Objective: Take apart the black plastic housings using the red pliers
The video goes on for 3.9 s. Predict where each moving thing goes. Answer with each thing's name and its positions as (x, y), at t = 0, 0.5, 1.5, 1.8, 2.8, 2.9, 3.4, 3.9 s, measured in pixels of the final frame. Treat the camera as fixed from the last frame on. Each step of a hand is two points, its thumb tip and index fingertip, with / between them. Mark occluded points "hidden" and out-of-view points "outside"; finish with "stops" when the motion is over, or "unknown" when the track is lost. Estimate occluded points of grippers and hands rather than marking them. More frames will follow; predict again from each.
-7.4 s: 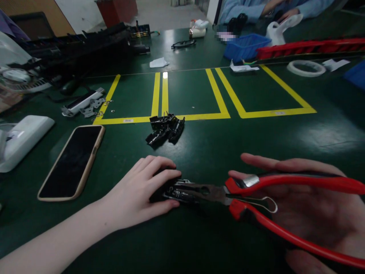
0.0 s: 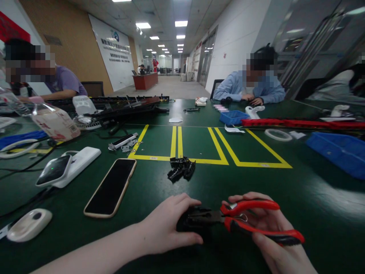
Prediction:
red-handled needle-nose pliers: (237, 217) (235, 212) (235, 212) (234, 215) (234, 224) stops
left hand: (203, 245)/(203, 207) (199, 233)/(206, 214) (200, 236)/(198, 201) (201, 241)/(197, 202) (198, 267)/(201, 208) (198, 263)/(197, 207) (202, 255)/(192, 204) (200, 250)/(204, 202)
right hand: (247, 223)/(244, 196) (247, 207)/(239, 193) (248, 212)/(242, 193) (244, 215)/(240, 195) (242, 228)/(234, 199) (243, 227)/(235, 198) (240, 230)/(235, 198) (238, 234)/(235, 199)

